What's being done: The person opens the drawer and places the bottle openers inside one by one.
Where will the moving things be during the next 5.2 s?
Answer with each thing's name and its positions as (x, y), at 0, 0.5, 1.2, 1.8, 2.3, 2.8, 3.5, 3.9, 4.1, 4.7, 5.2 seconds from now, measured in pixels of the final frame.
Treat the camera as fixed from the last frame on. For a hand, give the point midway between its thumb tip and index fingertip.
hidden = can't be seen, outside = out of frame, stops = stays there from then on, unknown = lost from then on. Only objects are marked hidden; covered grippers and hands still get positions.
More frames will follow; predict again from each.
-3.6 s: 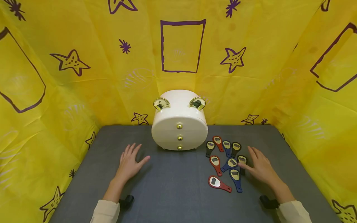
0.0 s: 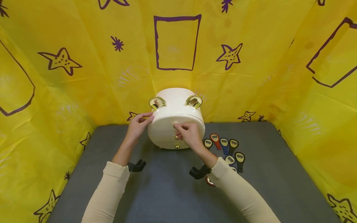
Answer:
cream arched drawer with gold knob: (176, 124) (176, 127) (177, 139) (177, 142) stops
right hand: (172, 129) (172, 135) (172, 155) (173, 162) (174, 163) (198, 169) (236, 159) (241, 168) (241, 169) (242, 170) (243, 166)

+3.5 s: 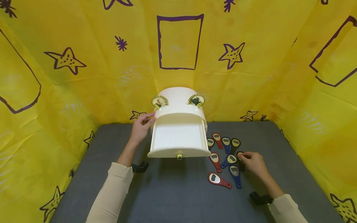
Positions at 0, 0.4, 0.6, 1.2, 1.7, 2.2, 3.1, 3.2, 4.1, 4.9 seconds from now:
black bottle opener: (241, 159) (241, 159) (242, 159) (242, 159) (243, 158) (245, 152) (220, 118) (216, 116) (175, 131) (168, 142)
right hand: (238, 158) (243, 167) (243, 168) (244, 169) (245, 165) (247, 158) (223, 123) (219, 121) (179, 135) (185, 131)

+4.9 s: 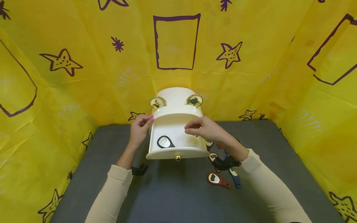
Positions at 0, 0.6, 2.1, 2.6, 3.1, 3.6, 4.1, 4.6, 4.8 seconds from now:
blue bottle opener: (235, 176) (235, 176) (234, 173) (237, 173) (237, 174) (239, 174) (241, 167) (241, 154) (240, 151)
right hand: (183, 132) (217, 140) (234, 179) (239, 180) (242, 182) (240, 180) (243, 172) (243, 160) (243, 156)

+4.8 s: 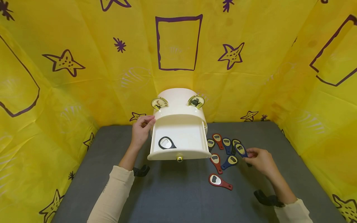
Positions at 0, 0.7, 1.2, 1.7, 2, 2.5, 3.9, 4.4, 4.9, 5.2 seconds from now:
blue bottle opener: (242, 152) (229, 129) (204, 120) (181, 130) (176, 135) stops
right hand: (244, 157) (231, 133) (206, 125) (183, 133) (179, 133) (191, 129) (218, 152) (217, 168) (218, 180) (218, 185)

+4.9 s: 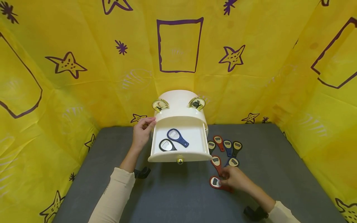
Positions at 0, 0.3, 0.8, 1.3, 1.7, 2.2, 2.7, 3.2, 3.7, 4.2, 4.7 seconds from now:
red bottle opener: (219, 184) (219, 184) (220, 184) (220, 184) (219, 182) (225, 166) (227, 147) (229, 126) (219, 120) (199, 121) (188, 126)
right hand: (219, 183) (219, 188) (223, 189) (222, 188) (222, 187) (228, 171) (229, 151) (232, 131) (221, 124) (202, 126) (190, 130)

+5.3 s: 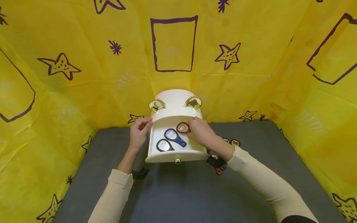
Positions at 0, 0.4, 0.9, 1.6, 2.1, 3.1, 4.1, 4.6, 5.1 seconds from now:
cream arched drawer with gold knob: (177, 145) (177, 145) (177, 145) (177, 145) (177, 145) (177, 140) (176, 126) stops
right hand: (188, 133) (188, 130) (188, 128) (192, 130) (186, 160) (172, 158) (172, 131) (177, 141) (173, 142)

